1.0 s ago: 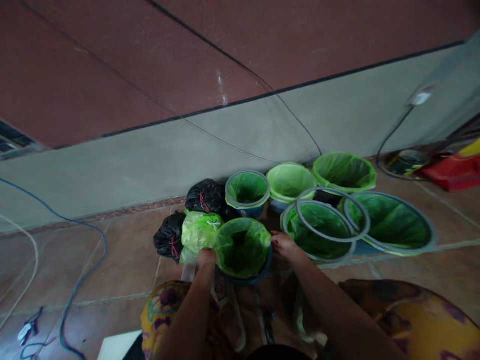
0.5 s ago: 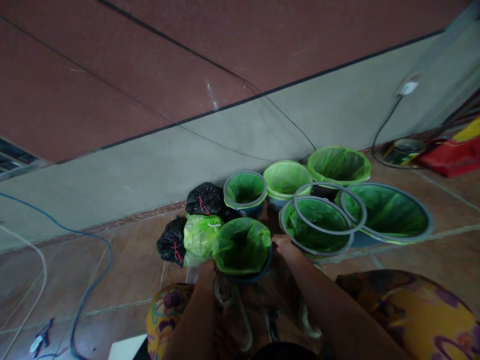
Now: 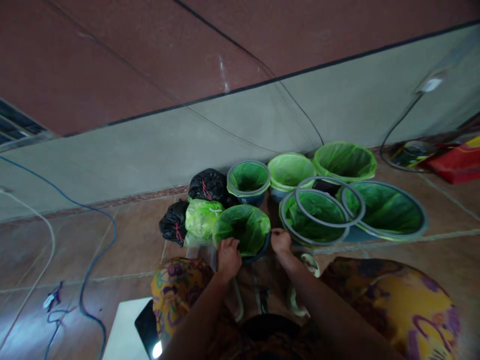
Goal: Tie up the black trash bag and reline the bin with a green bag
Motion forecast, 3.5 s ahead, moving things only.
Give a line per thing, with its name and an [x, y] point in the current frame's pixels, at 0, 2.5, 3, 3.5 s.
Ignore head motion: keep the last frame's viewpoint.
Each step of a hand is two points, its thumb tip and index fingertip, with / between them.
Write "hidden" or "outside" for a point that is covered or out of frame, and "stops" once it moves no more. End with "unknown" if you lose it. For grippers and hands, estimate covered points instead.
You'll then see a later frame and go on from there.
right hand: [271, 234]/[268, 232] [270, 224]/[269, 227] [269, 227]/[270, 231] [261, 224]/[268, 215]

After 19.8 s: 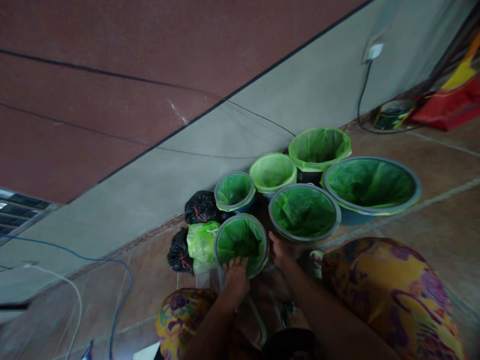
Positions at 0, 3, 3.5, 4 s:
left hand: [247, 275]/[247, 260] [238, 270]/[241, 255] [259, 266]/[263, 261] [231, 259]/[223, 247]

